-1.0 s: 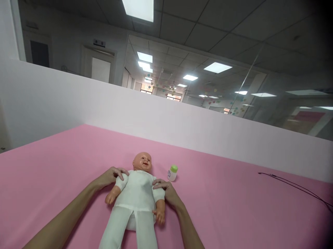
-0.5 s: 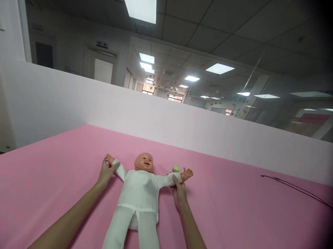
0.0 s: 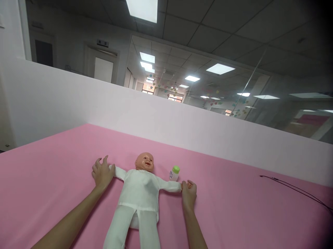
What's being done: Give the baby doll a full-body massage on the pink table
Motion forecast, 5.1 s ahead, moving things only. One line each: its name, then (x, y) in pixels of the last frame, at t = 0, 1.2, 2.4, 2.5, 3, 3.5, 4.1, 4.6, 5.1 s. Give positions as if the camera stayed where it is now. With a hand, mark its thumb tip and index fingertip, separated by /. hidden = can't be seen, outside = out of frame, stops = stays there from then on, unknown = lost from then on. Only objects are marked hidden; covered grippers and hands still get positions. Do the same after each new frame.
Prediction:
left hand: (111, 163)/(107, 157) (167, 162)/(170, 167) (149, 161)/(160, 162) (146, 165)/(152, 163) (141, 179)/(137, 170) (148, 193)/(145, 179) (143, 199)/(140, 183) (135, 199)/(131, 183) (139, 189)/(131, 176)
right hand: (184, 181)/(186, 180) (178, 179)/(181, 169) unknown

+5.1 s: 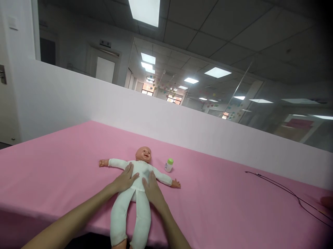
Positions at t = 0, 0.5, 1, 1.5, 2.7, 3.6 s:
right hand: (143, 179)/(150, 172) (151, 175)/(153, 170) (172, 178)/(176, 181) (174, 177)/(172, 182) (171, 166)/(170, 171) unknown

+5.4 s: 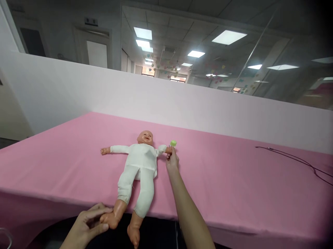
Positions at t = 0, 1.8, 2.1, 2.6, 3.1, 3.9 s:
right hand: (172, 144)/(170, 148) (170, 145)/(170, 148) (156, 147)/(155, 154) (169, 145)/(169, 148) (163, 145)/(162, 150) (162, 146)/(161, 149)

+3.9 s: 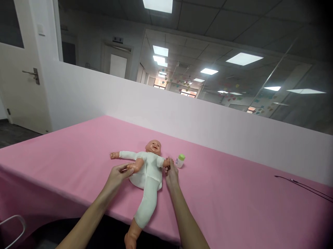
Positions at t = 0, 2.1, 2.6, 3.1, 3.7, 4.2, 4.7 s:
baby doll in white onesie: (147, 169) (148, 168) (148, 168) (149, 168) (144, 167) (143, 168) (141, 164)
left hand: (135, 168)/(137, 166) (119, 157)/(119, 153) (128, 144)/(125, 146) (140, 149)/(139, 152) (134, 145)/(135, 151) (146, 156)/(143, 156) (133, 143)/(135, 147)

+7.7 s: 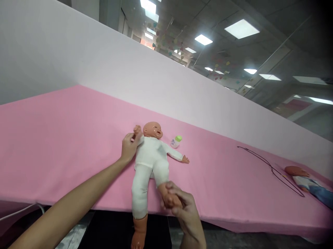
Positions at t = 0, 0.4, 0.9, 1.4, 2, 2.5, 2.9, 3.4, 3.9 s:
left hand: (139, 133)/(138, 141) (142, 136)/(139, 141) (130, 129)/(131, 138) (151, 150)/(149, 148) (143, 138)/(140, 142) (124, 128)/(128, 138) (151, 151)/(149, 149) (119, 130)/(106, 124) (126, 132)/(127, 126)
right hand: (172, 208)/(168, 190) (174, 198)/(168, 183) outside/(164, 230) (164, 178)/(163, 168) (177, 203)/(171, 186) outside/(169, 238) (171, 184)/(168, 173) outside/(176, 247) (209, 236)/(194, 235)

